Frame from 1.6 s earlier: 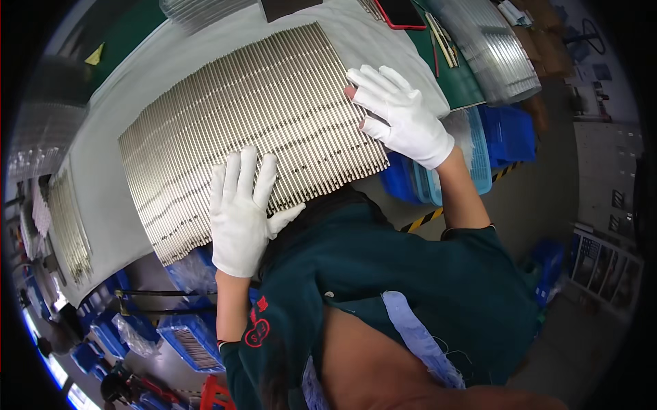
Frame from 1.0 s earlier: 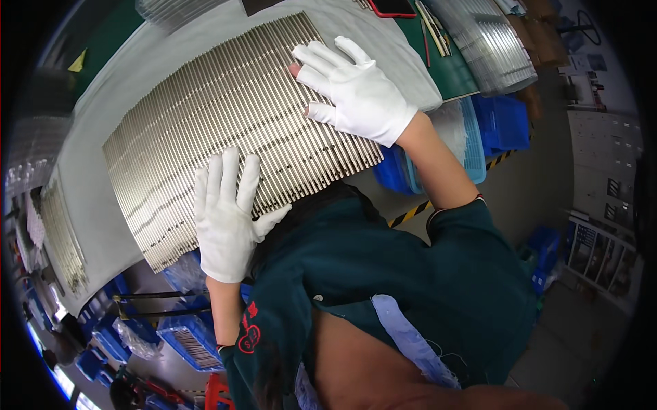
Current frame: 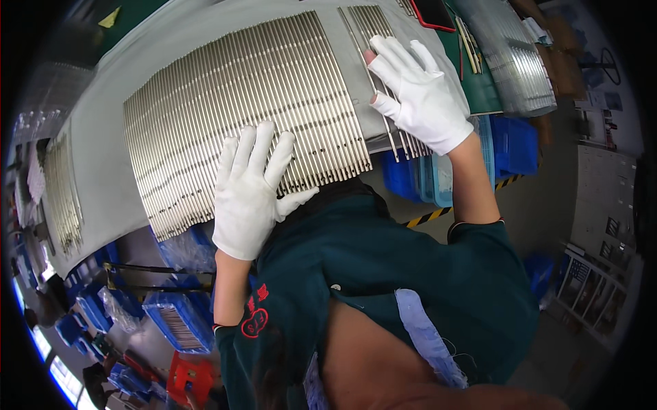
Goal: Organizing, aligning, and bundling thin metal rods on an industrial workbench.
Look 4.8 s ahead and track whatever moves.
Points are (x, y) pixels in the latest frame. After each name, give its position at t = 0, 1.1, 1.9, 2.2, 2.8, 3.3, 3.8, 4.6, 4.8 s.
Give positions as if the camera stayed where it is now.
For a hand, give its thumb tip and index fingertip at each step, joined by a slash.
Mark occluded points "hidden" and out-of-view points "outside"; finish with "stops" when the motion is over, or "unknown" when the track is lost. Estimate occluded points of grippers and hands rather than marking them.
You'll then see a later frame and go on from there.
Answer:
row of thin metal rods: (251, 118) (253, 116) (234, 119) (230, 119) (224, 120) (233, 124) (237, 125) stops
left hand: (308, 190)/(285, 133) (318, 189)/(291, 130) (284, 194)/(243, 140) (283, 193)/(246, 138) (289, 191)/(245, 135) (247, 199)/(198, 158) (246, 198)/(199, 157) (207, 212)/(157, 194) (195, 219)/(144, 204)
right hand: (370, 95)/(370, 56) (320, 122)/(315, 78) (317, 129)/(305, 83) (297, 136)/(289, 88) (292, 139)/(273, 90) (263, 146)/(232, 106) (245, 153)/(213, 113) (195, 168)/(162, 133) (208, 156)/(176, 123)

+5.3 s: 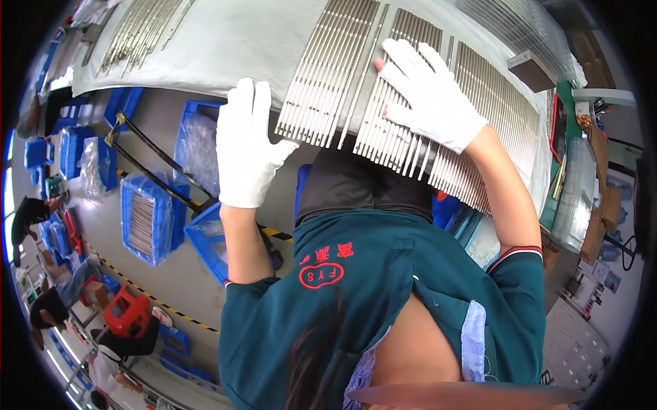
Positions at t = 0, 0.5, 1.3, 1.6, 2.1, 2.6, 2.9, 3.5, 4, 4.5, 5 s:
row of thin metal rods: (411, 102) (417, 103) (430, 98) (434, 105) (433, 107) (433, 109) (433, 109) (433, 109) (433, 109) (431, 109) (436, 113)
dark brown rectangular block: (532, 71) (532, 71) (532, 71) (532, 71) (532, 71) (532, 71) (524, 80) (502, 105) (552, 85) (559, 104) (562, 105)
left hand: (297, 138)/(260, 84) (292, 141)/(264, 84) (303, 136)/(269, 87) (352, 165)/(331, 93) (370, 163)/(366, 93) (374, 201)/(372, 161) (326, 163)/(317, 128) (300, 152)/(279, 111) (340, 160)/(317, 92) (357, 174)/(350, 104) (335, 158)/(320, 90)
right hand: (382, 110)/(377, 59) (407, 116)/(400, 66) (388, 137)/(373, 89) (400, 189)/(405, 134) (392, 180)/(403, 130) (528, 75)/(545, 56) (529, 86)/(539, 67) (501, 134)/(502, 83) (535, 92)/(553, 83) (548, 100)/(563, 103) (551, 103)/(562, 105)

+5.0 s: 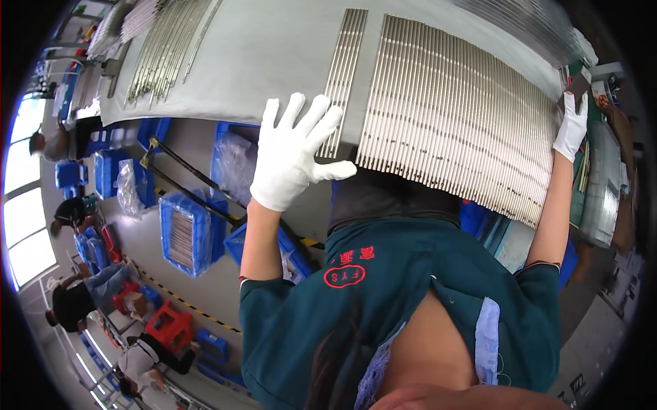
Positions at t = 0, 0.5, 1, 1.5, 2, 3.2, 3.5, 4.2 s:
row of thin metal rods: (452, 115) (451, 116) (448, 118) (448, 120) (445, 121) (461, 126) (460, 119) (455, 120)
dark brown rectangular block: (577, 88) (575, 85) (574, 86) (572, 97) hidden hidden hidden (573, 105)
left hand: (355, 171)/(333, 108) (347, 167)/(325, 112) (385, 180)/(380, 121) (421, 196)/(431, 133) (432, 205)/(451, 145) (457, 213)/(487, 154) (463, 218)/(493, 164) (479, 234)/(508, 178)
right hand: (567, 87)/(579, 88) (562, 85)/(576, 84) (564, 87)/(577, 85) (561, 87)/(573, 79) (555, 79)/(569, 76) (545, 67)/(561, 68) (557, 67)/(571, 68) (578, 77)/(576, 73)

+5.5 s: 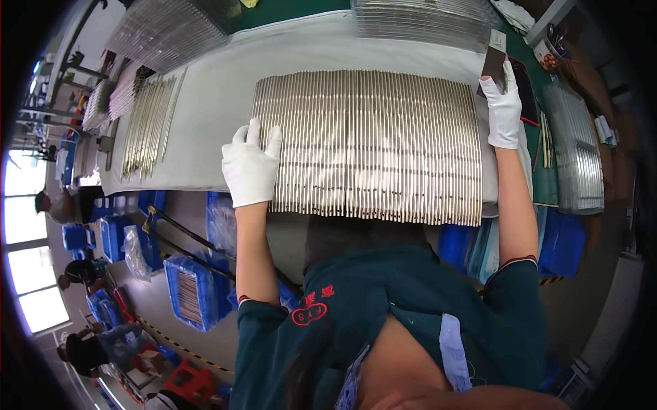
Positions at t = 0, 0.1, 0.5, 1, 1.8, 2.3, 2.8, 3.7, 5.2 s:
row of thin metal rods: (364, 146) (367, 143) (368, 142) (354, 138) (348, 137) (354, 139) (357, 138) (364, 140) (379, 146)
dark brown rectangular block: (494, 61) (495, 61) (493, 60) (508, 67) (510, 67) (512, 67) (508, 69) (504, 64) (496, 63)
left hand: (277, 131)/(252, 120) (282, 130)/(256, 119) (289, 131)/(262, 119) (304, 222)/(267, 185) (281, 215)/(251, 185) (294, 225)/(267, 187) (323, 234)/(291, 187) (299, 224)/(264, 186) (311, 224)/(274, 179)
right hand: (477, 71)/(497, 56) (478, 71)/(499, 55) (477, 70)/(497, 53) (497, 73)/(510, 63) unknown

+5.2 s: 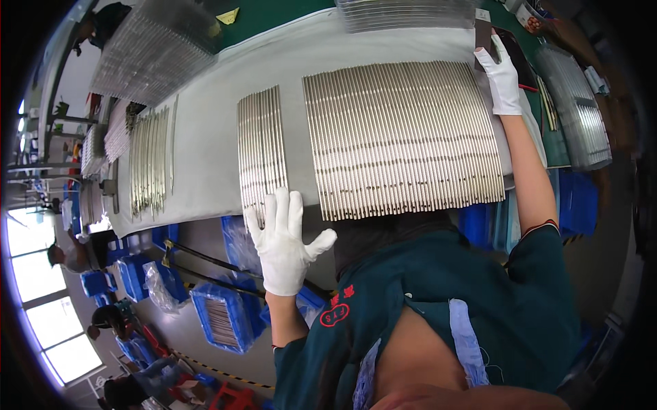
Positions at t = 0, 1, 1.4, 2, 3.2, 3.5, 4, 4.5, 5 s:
dark brown rectangular block: (483, 36) (489, 35) (508, 37) (503, 36) (495, 38) stops
left hand: (337, 233)/(291, 194) (370, 243)/(342, 197) (345, 237)/(309, 196) (361, 240)/(332, 195) (402, 238)/(391, 194) (375, 237)/(361, 197) (390, 239)/(380, 196) (379, 231)/(367, 190) (399, 227)/(396, 187)
right hand: (473, 45)/(485, 29) (478, 43)/(491, 30) (500, 45)/(511, 35) (494, 44)/(503, 35) (487, 46)/(498, 32) (487, 46)/(498, 32) (484, 43)/(496, 34) (487, 44)/(494, 28) (491, 41)/(500, 32)

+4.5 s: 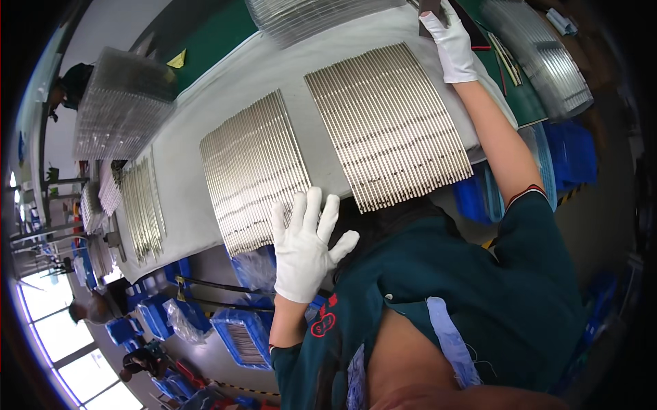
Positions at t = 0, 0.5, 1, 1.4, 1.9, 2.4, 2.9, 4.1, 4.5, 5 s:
row of thin metal rods: (349, 141) (333, 143) (334, 144) (330, 146) (305, 157) (318, 151) (315, 148) (317, 150) (317, 149) (312, 153)
left hand: (354, 233)/(332, 197) (374, 225)/(360, 187) (380, 223)/(367, 182) (362, 230)/(342, 187) (411, 219)/(410, 173) (381, 227)/(373, 186) (391, 225)/(384, 180) (408, 219)/(406, 173) (414, 217)/(414, 170) (458, 208)/(466, 159)

